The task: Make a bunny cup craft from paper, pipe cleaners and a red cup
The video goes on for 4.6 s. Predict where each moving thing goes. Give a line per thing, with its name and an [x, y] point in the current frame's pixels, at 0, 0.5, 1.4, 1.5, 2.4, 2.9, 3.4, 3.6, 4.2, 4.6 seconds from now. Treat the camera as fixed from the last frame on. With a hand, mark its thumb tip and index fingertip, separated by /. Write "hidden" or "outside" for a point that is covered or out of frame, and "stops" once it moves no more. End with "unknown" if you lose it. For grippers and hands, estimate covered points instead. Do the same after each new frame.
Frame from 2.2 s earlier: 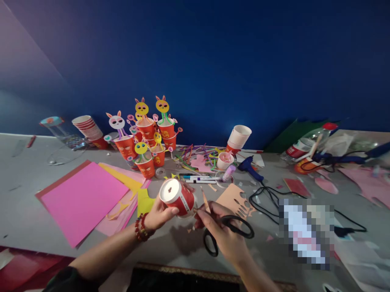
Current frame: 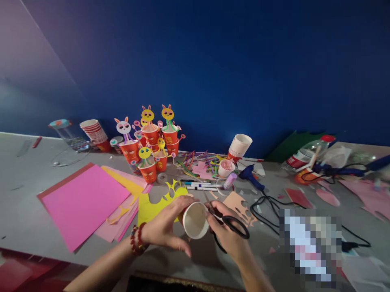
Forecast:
red paper cup with white rim: [194, 219] [185, 208] [186, 207] [186, 207] [186, 207] [187, 207] [186, 206] [185, 204] [191, 206] [192, 207]
black-handled scissors: [222, 221] [227, 224] [225, 237] [224, 240] [220, 241] [221, 241] [222, 235] [221, 235] [222, 229] [221, 235]
left hand: [189, 254]/[197, 204] [186, 220]/[185, 192] [184, 211]/[184, 189] [184, 211]/[184, 190] [183, 208]/[184, 192] [185, 208]/[186, 192] [186, 208]/[185, 193] [187, 208]/[185, 192] [188, 213]/[190, 205] [188, 212]/[187, 216]
right hand: [205, 209]/[205, 216] [217, 209]/[211, 210] [206, 217]/[204, 216] [204, 221]/[202, 219] [201, 222]/[196, 221] [201, 222]/[196, 219] [201, 214]/[194, 200] [200, 213]/[190, 201] [201, 212]/[191, 214] [200, 215]/[193, 214]

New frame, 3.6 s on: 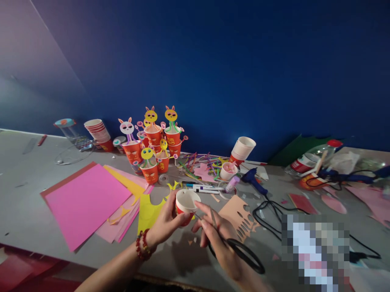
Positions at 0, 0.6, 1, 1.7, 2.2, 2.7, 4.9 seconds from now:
red paper cup with white rim: [187, 207] [194, 209] [194, 210] [193, 203] [190, 200] [190, 200] [192, 197]
black-handled scissors: [224, 240] [225, 234] [224, 240] [219, 240] [219, 236] [217, 238] [221, 248]
left hand: [189, 211]/[187, 194] [190, 216]/[192, 208] [190, 215]/[189, 219] [191, 208]/[192, 212] [188, 208]/[191, 207] [189, 210]/[190, 214] [186, 210]/[180, 185]
right hand: [203, 216]/[192, 204] [204, 215]/[193, 217] [203, 218]/[195, 217] [205, 214]/[201, 219] [205, 213]/[200, 217] [201, 214]/[198, 214] [205, 222]/[202, 228]

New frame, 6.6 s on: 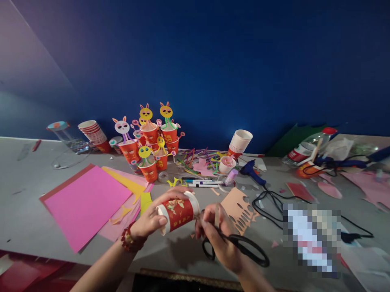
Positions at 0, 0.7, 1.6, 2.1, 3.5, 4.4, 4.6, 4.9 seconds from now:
red paper cup with white rim: [179, 213] [181, 211] [179, 214] [177, 203] [182, 209] [181, 202] [181, 205] [182, 207]
black-handled scissors: [223, 236] [224, 235] [224, 249] [225, 233] [223, 247] [224, 228] [224, 230] [223, 234]
left hand: [164, 223]/[186, 200] [168, 215]/[187, 200] [171, 203]/[188, 200] [186, 219]/[183, 186] [186, 213]/[188, 197] [186, 210]/[190, 197] [186, 207]/[186, 193] [188, 209]/[188, 197]
right hand: [203, 217]/[205, 226] [205, 212]/[205, 221] [205, 226]/[201, 230] [203, 212]/[205, 219] [200, 228]/[201, 235] [203, 216]/[204, 222] [203, 216]/[204, 224] [202, 220]/[204, 227]

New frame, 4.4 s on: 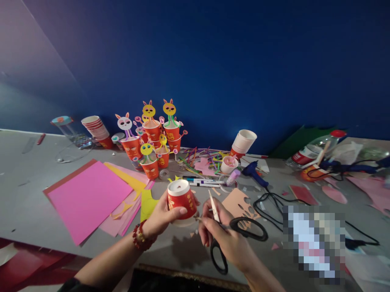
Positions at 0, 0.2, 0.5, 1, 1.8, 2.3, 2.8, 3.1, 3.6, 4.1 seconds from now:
red paper cup with white rim: [182, 200] [182, 203] [183, 206] [185, 211] [189, 202] [193, 203] [192, 195] [194, 201] [191, 209] [187, 206]
black-handled scissors: [224, 228] [224, 231] [224, 235] [226, 252] [222, 231] [220, 226] [221, 223] [223, 229] [221, 239] [230, 225]
left hand: [187, 209]/[191, 195] [187, 205]/[187, 191] [189, 208]/[189, 195] [191, 212]/[192, 201] [179, 201]/[185, 194] [198, 229]/[192, 194] [193, 217]/[191, 196] [193, 215]/[194, 197] [192, 220]/[197, 204] [194, 224]/[187, 186]
right hand: [204, 215]/[205, 221] [204, 215]/[205, 223] [203, 219]/[205, 227] [202, 235]/[200, 239] [198, 213]/[201, 220] [200, 211]/[201, 218] [203, 207]/[204, 212] [203, 210]/[203, 219] [201, 219]/[201, 225] [207, 208]/[207, 212]

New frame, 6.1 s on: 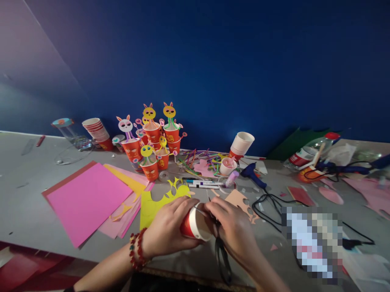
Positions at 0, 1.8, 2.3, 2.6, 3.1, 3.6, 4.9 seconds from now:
red paper cup with white rim: [196, 223] [198, 236] [190, 229] [187, 224] [189, 212] [188, 218] [189, 217]
black-handled scissors: [218, 235] [227, 234] [209, 220] [203, 215] [229, 209] [222, 218] [226, 216]
left hand: [201, 240]/[202, 203] [195, 246]/[209, 226] [186, 224]/[197, 215] [184, 213]/[193, 212] [190, 237]/[187, 197] [198, 246]/[192, 199] [199, 249]/[191, 200]
right hand: [209, 211]/[205, 214] [221, 229]/[203, 206] [231, 222]/[207, 223] [203, 229]/[198, 222] [241, 211]/[226, 218] [238, 227]/[236, 220] [243, 223]/[239, 219]

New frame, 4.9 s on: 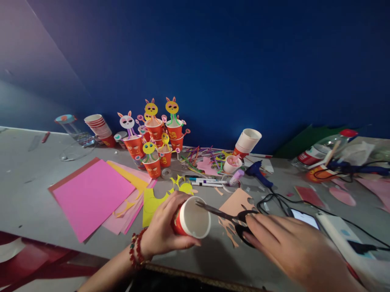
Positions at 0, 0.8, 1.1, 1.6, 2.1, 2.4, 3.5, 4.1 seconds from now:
red paper cup with white rim: [192, 218] [192, 215] [192, 213] [193, 212] [194, 216] [194, 221] [196, 225] [200, 226]
black-handled scissors: [232, 218] [236, 214] [238, 216] [243, 219] [243, 222] [240, 226] [238, 228] [237, 229]
left hand: [203, 252]/[195, 200] [204, 247]/[199, 197] [200, 244]/[199, 197] [200, 242]/[200, 200] [191, 247]/[205, 208] [188, 261]/[206, 212] [189, 263]/[213, 204] [194, 264]/[214, 204]
right hand: [249, 226]/[244, 222] [268, 216]/[252, 217] [267, 216]/[253, 220] [284, 226]/[264, 228] [275, 222]/[263, 228] [268, 225]/[258, 230] [263, 225]/[259, 235] [255, 226]/[254, 234]

